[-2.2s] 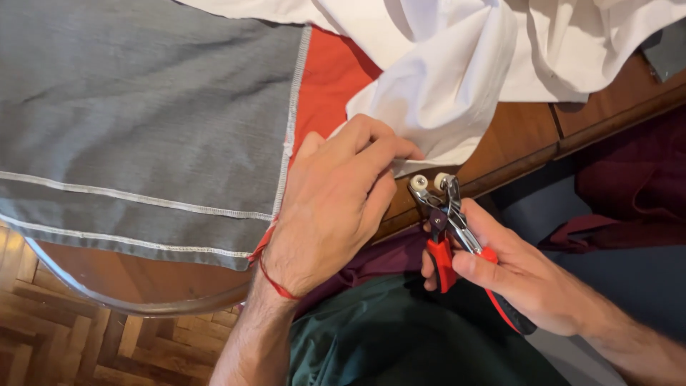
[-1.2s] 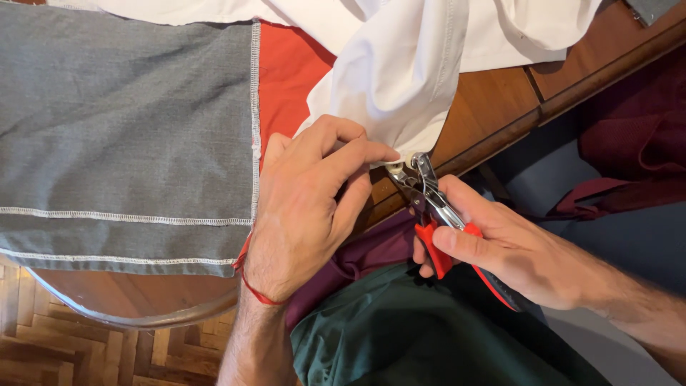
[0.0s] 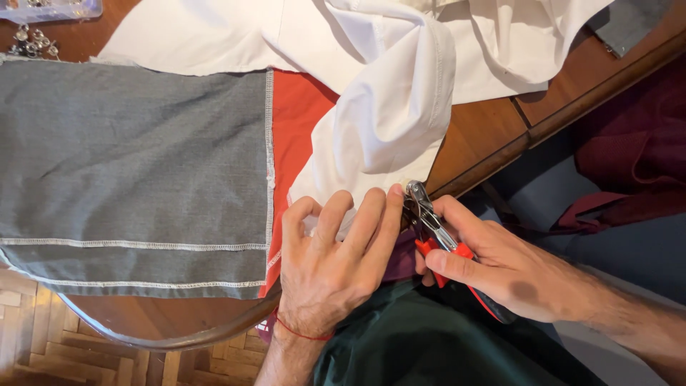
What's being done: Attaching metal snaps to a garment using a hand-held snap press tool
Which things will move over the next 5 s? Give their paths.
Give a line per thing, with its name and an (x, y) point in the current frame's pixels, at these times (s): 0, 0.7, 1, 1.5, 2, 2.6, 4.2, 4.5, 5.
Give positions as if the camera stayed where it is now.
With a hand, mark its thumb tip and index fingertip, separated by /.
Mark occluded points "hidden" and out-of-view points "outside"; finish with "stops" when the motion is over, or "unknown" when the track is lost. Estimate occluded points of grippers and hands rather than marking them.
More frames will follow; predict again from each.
red-handled snap pliers: (439, 234) (439, 234) (446, 241) (459, 252) (496, 253) (473, 253) (505, 285) (476, 342) (449, 316)
white, red and grey garment: (332, 91) (334, 89) (336, 88) (322, 84) (304, 77) (280, 75) (291, 90) (288, 90) (296, 91)
left hand: (389, 207)/(394, 189) (377, 197)/(391, 175) (367, 197)/(380, 166) (338, 181)/(348, 167) (269, 236)/(245, 227) (255, 271)/(166, 207) (344, 285)/(325, 277) (356, 293)/(341, 278) (352, 279)/(336, 276)
right hand: (428, 254)/(421, 248) (431, 254)/(423, 251) (439, 261)/(425, 257) (471, 273)/(426, 242) (520, 296)/(455, 248) (487, 285)/(431, 247) (504, 262)/(460, 281) outside/(421, 338) (484, 366)/(398, 294)

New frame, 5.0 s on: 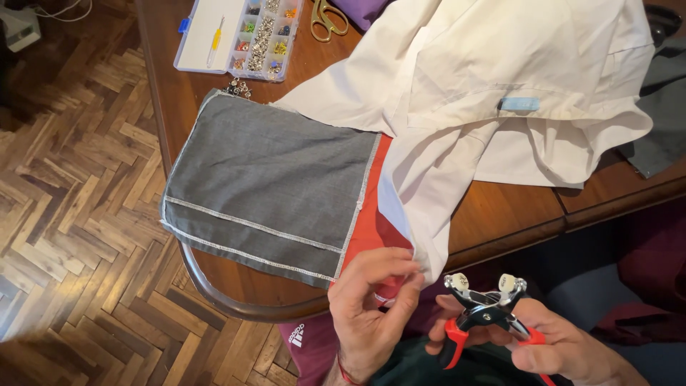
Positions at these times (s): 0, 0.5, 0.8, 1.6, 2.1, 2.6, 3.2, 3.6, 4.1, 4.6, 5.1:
red-handled snap pliers: (488, 320) (479, 326) (479, 325) (486, 288) (508, 295) (479, 297) (465, 291) (463, 279) (458, 281) (458, 284) (468, 295)
white, red and grey garment: (404, 145) (407, 140) (408, 139) (408, 139) (402, 135) (390, 127) (396, 140) (398, 138) (400, 138) (392, 138) (385, 137)
left hand: (417, 274)/(409, 265) (436, 313)/(424, 282) (464, 331)/(452, 293) (535, 300)/(502, 299) (359, 241)/(346, 203) (390, 292)/(347, 249) (412, 223)/(425, 220) (422, 224)/(430, 223) (439, 244)/(435, 237) (428, 237)/(424, 232) (417, 233)/(418, 219)
right hand: (512, 349)/(446, 305) (499, 348)/(454, 306) (504, 336)/(483, 337) (459, 332)/(469, 267) (498, 336)/(475, 279) (480, 329)/(465, 286) (486, 322)/(459, 276) (484, 306)/(447, 270) (474, 306)/(445, 274) (467, 314)/(451, 273) (461, 316)/(464, 284)

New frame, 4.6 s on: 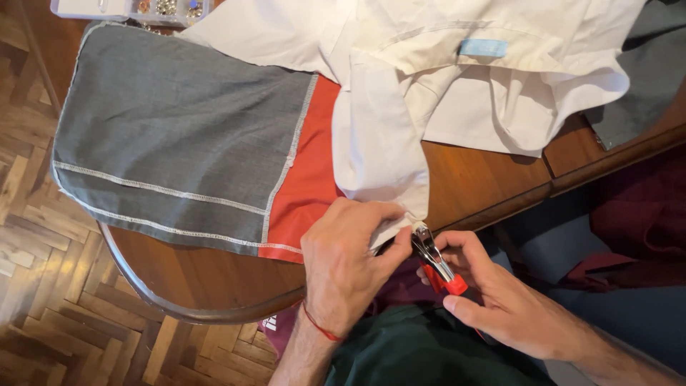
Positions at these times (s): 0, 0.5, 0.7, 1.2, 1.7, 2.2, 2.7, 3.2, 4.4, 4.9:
red-handled snap pliers: (437, 264) (448, 271) (451, 270) (457, 273) (447, 274) (447, 296) (469, 298) (492, 298) (478, 285) (469, 277)
white, red and grey garment: (354, 102) (346, 101) (342, 99) (341, 98) (347, 108) (347, 108) (360, 103) (376, 106) (373, 99) (368, 107)
left hand: (403, 221)/(398, 217) (390, 217)/(390, 202) (383, 215)/(389, 201) (384, 221)/(393, 216) (467, 364)/(482, 319) (493, 374)/(508, 350) (531, 336)/(487, 349) (548, 328)/(524, 342) unknown
right hand: (447, 297)/(429, 250) (441, 294)/(443, 259) (441, 296)/(437, 277) (444, 297)/(448, 297) (438, 305)/(438, 304) (429, 339)/(433, 322) (490, 241)/(439, 214) (475, 183)/(485, 245) (478, 338)/(446, 288) (442, 282)/(475, 307)

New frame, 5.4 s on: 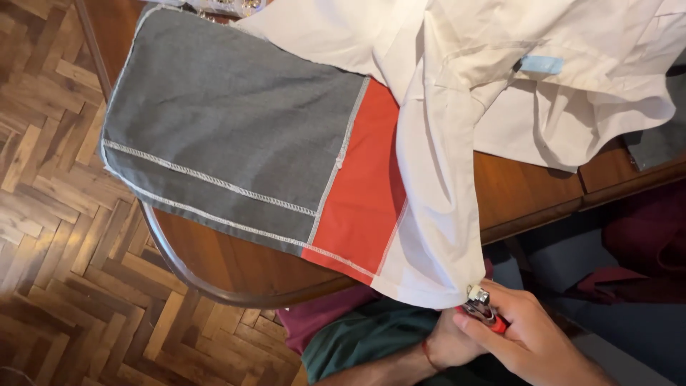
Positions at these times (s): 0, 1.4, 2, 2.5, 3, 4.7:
red-handled snap pliers: (482, 311) (496, 324) (493, 327) (496, 311) (507, 320) hidden
small metal snap piece: hidden hidden hidden hidden (422, 260) (431, 279)
left hand: outside (505, 374)/(493, 267) (453, 312)/(451, 289) (433, 271)/(434, 271) (409, 257)/(414, 260) (425, 286)/(421, 275)
right hand: (458, 315)/(460, 320) (482, 330)/(456, 290) (476, 336)/(450, 293) (533, 367)/(441, 273) (533, 367)/(455, 279) (537, 287)/(578, 260)

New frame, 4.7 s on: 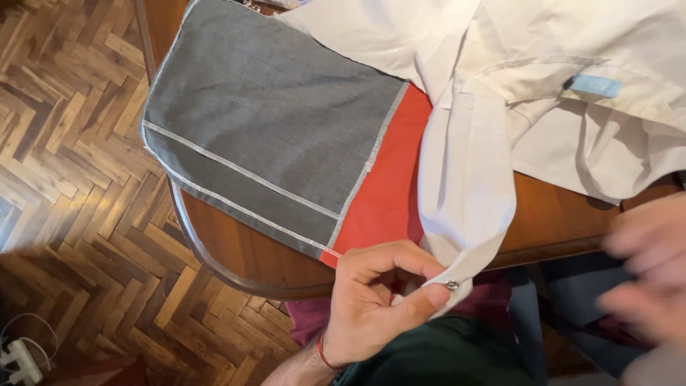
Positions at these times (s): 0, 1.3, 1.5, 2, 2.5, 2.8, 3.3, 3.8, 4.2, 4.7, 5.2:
small metal snap piece: (452, 285) (454, 301) (458, 301) (462, 303) (463, 302) (464, 303) (471, 305) hidden hidden hidden hidden
left hand: (446, 292)/(442, 280) (441, 298)/(434, 302) (443, 297)/(433, 304) (445, 302)/(438, 300) (451, 304)/(438, 294) (451, 303)/(445, 294) (456, 299)/(453, 303) (459, 300)/(453, 298) (455, 299)/(457, 289) (437, 270)/(436, 261) (438, 269)/(435, 258)
right hand: (564, 311)/(616, 288) (465, 295)/(468, 301) (469, 296)/(473, 302) (474, 305)/(473, 302) (479, 304)/(476, 299) (480, 304)/(474, 297) (481, 303)/(480, 304) (474, 301)/(467, 258) (464, 288)/(482, 287) (456, 269)/(475, 260) (453, 265)/(453, 258)

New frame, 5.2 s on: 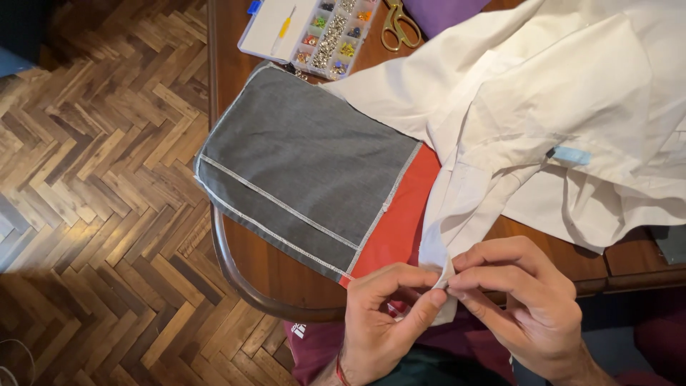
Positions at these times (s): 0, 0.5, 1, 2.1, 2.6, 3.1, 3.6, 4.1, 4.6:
white, red and grey garment: (452, 166) (456, 161) (466, 158) (454, 153) (450, 148) (449, 142) (454, 149) (455, 149) (438, 142)
small metal snap piece: hidden hidden hidden hidden hidden hidden hidden (435, 248) (399, 207)
left hand: (444, 292)/(442, 283) (427, 279)/(414, 267) (423, 288)/(428, 288) (429, 295)/(426, 293) (416, 279)/(421, 280) (420, 271)/(426, 264) (426, 276)/(427, 266) (409, 268)/(414, 262) (392, 269)/(397, 267)
right hand: (457, 288)/(457, 282) (512, 244)/(509, 231) (485, 287)/(473, 281) (434, 302)/(450, 297) (431, 296)/(444, 284) (430, 281)/(442, 271) (431, 280)/(442, 272) (436, 255)/(443, 250) (366, 162)/(358, 165)

